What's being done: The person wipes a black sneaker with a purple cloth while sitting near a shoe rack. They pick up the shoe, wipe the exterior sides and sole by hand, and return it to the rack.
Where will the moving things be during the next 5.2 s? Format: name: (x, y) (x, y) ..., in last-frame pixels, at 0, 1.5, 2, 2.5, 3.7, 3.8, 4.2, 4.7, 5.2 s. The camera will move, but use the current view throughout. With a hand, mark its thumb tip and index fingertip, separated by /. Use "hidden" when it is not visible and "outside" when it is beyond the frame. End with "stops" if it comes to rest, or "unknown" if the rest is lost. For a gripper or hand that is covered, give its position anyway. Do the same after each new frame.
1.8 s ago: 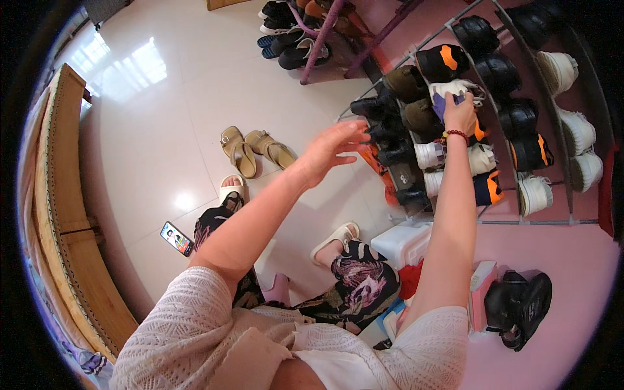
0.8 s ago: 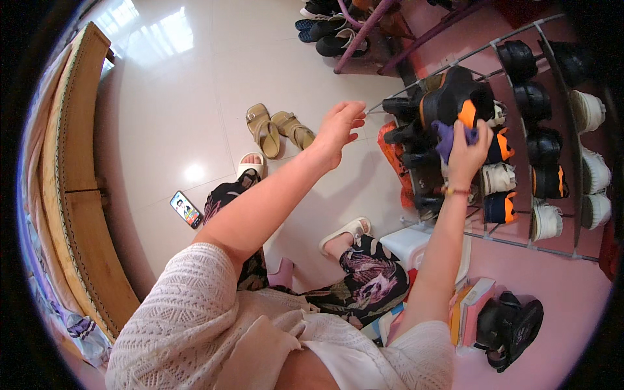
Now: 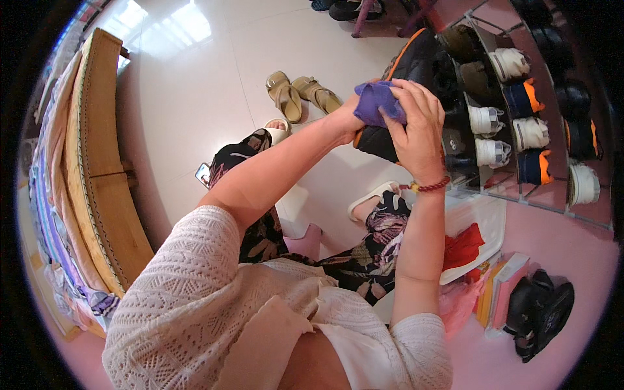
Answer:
black sneaker with orange heel: (408, 78) (377, 135) (362, 87) (353, 87) (365, 124) (361, 113) (373, 138) (395, 122) (371, 129)
purple cloth: (378, 102) (435, 85) (423, 122) (270, 313) (427, 89) (413, 91) (449, 107) (479, 118) (450, 90)
left hand: (395, 99)/(400, 91) (352, 123)/(367, 135) (319, 69)/(362, 85) (317, 63)/(367, 86) (354, 112)/(380, 136) (336, 95)/(370, 117) (340, 111)/(371, 130) (348, 96)/(353, 102) (380, 140)/(388, 135)
right hand: (390, 111)/(395, 90) (435, 82)/(433, 75) (408, 114)/(414, 119) (297, 287)/(303, 278) (433, 93)/(429, 79) (418, 106)/(414, 94) (461, 96)/(455, 85) (457, 103)/(472, 103) (448, 90)/(449, 82)

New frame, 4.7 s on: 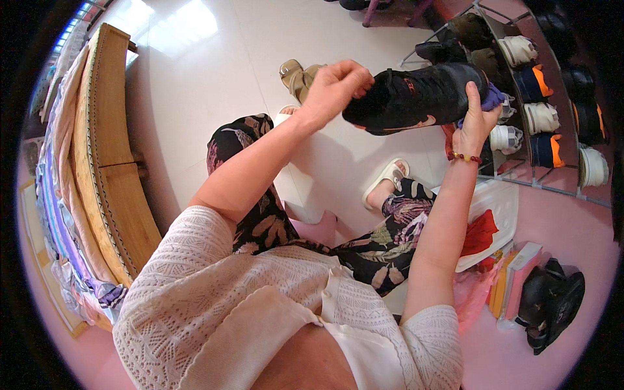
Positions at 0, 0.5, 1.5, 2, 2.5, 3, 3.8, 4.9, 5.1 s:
black sneaker with orange heel: (414, 97) (397, 105) (365, 114) (364, 120) (378, 123) (377, 122) (354, 114) (376, 137) (373, 131)
purple cloth: (492, 98) (464, 71) (408, 83) (387, 83) (413, 66) (415, 67) (372, 76) (403, 112) (399, 100)
left hand: (367, 74)/(371, 81) (399, 117)/(407, 112) (387, 135)/(384, 133) (364, 80)/(375, 86) (370, 86)/(387, 97) (372, 75)/(394, 92) (346, 54)/(377, 68) (379, 82)/(398, 100) (382, 94)/(391, 102)
right hand: (471, 83)/(485, 84) (462, 70)/(462, 63) (392, 94)/(391, 82) (388, 97)/(384, 90) (412, 79)/(412, 67) (415, 78)/(416, 61) (360, 112)/(357, 89) (397, 79)/(414, 58) (404, 77)/(424, 58)

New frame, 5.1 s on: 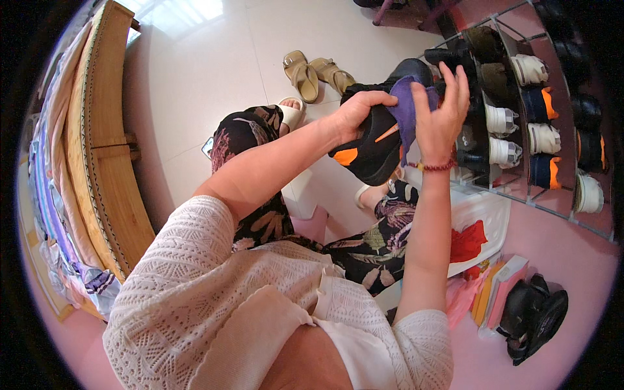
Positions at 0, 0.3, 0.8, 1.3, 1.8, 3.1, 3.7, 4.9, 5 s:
black sneaker with orange heel: (378, 135) (374, 133) (375, 114) (387, 81) (374, 98) (368, 89) (385, 89) (367, 121) (370, 127)
purple cloth: (409, 107) (403, 81) (409, 68) (389, 101) (394, 100) (395, 81) (428, 80) (400, 106) (398, 104)
left hand: (393, 98)/(401, 107) (384, 93)/(393, 103) (376, 68)/(395, 81) (369, 62)/(394, 79) (370, 65)/(390, 79) (370, 53)/(391, 68) (412, 136)/(396, 125) (402, 82)/(409, 97) (401, 82)/(410, 96)
right hand: (419, 85)/(441, 68) (397, 95)/(399, 76) (410, 90)/(414, 81) (365, 128)/(375, 116) (390, 98)/(393, 96) (369, 108)/(378, 87) (448, 89)/(436, 86) (388, 117)/(410, 86) (397, 108)/(409, 90)

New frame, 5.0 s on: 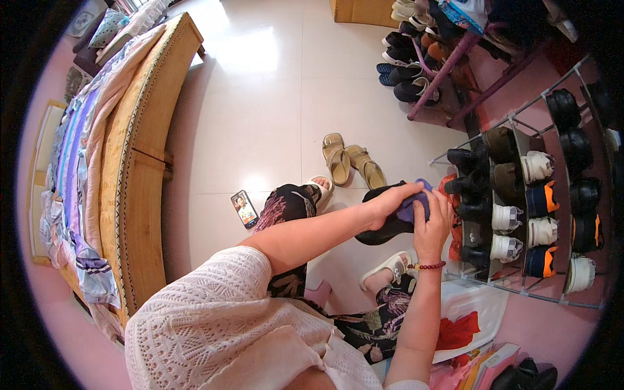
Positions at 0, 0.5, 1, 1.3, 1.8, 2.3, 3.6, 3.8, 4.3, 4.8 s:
black sneaker with orange heel: (388, 219) (391, 206) (394, 203) (385, 189) (391, 207) (410, 161) (409, 179) (409, 172) (407, 168) (404, 149)
purple cloth: (414, 203) (429, 192) (437, 166) (424, 164) (432, 176) (410, 196) (407, 182) (397, 206) (409, 180) (409, 228)
left hand: (420, 184)/(426, 196) (425, 169)/(423, 188) (424, 162)/(429, 173) (414, 140)/(419, 154) (419, 156)/(426, 172) (400, 118)/(419, 135) (405, 135)/(419, 153) (400, 126)/(416, 140) (396, 123)/(414, 137) (370, 97)/(397, 105)
right hand: (413, 206)/(426, 191) (424, 198)/(429, 188) (442, 167)/(448, 161) (416, 174)/(423, 165) (429, 170)/(435, 165) (411, 195)/(417, 190) (398, 190)/(405, 183) (394, 213)/(400, 206) (409, 185)/(417, 178) (421, 208)/(415, 202)

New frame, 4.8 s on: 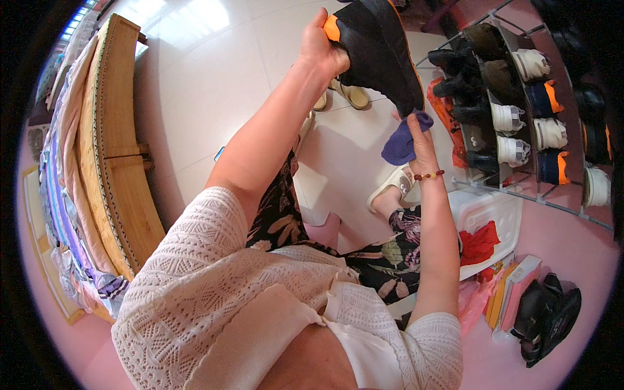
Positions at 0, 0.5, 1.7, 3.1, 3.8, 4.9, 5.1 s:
black sneaker with orange heel: (378, 54) (399, 59) (385, 79) (399, 98) (380, 84) (383, 75) (382, 79)
purple cloth: (405, 139) (457, 116) (425, 78) (461, 91) (423, 95) (406, 91) (420, 90)
left hand: (323, 8)/(358, 9) (407, 67)/(413, 65) (416, 123)/(420, 120) (421, 140)/(419, 136) (419, 115)/(416, 117) (421, 115)/(424, 112) (411, 117)/(403, 124)
right hand: (413, 115)/(406, 110) (470, 96)/(469, 90) (423, 82)/(426, 66) (497, 90)/(473, 65) (428, 99)/(434, 88) (403, 89)/(407, 73) (412, 88)/(414, 74)

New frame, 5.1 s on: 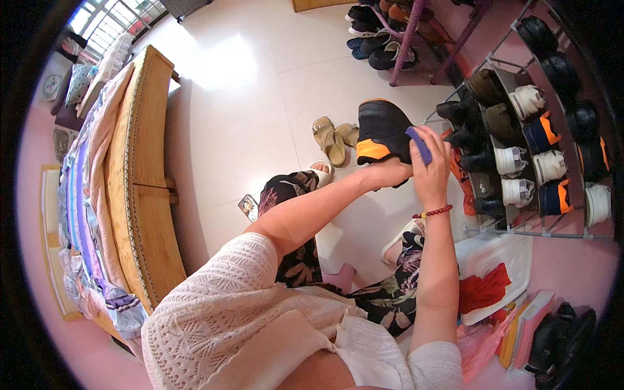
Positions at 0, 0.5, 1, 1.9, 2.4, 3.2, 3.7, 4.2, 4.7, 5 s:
black sneaker with orange heel: (388, 136) (388, 137) (387, 137) (391, 143) (392, 147) (388, 143) (384, 139) (395, 149) (388, 143) (384, 141)
purple cloth: (419, 145) (408, 148) (427, 148) (452, 153) (457, 150) (420, 146) (417, 140) (464, 158) (428, 144) (406, 136)
left hand: (415, 170)/(408, 177) (421, 170)/(423, 161) (417, 166)/(413, 174) (414, 158)/(414, 161) (419, 154)/(418, 162) (420, 137)/(430, 148) (417, 153)/(421, 158) (411, 155)/(414, 160) (418, 138)/(431, 149) (408, 132)/(422, 145)
right hand: (412, 144)/(414, 131) (405, 143)/(403, 129) (420, 146)/(423, 134) (467, 143)/(466, 129) (475, 136)/(462, 137) (427, 143)/(437, 130) (423, 166)/(428, 154) (497, 168)/(489, 158) (416, 153)/(424, 134) (412, 146)/(415, 135)

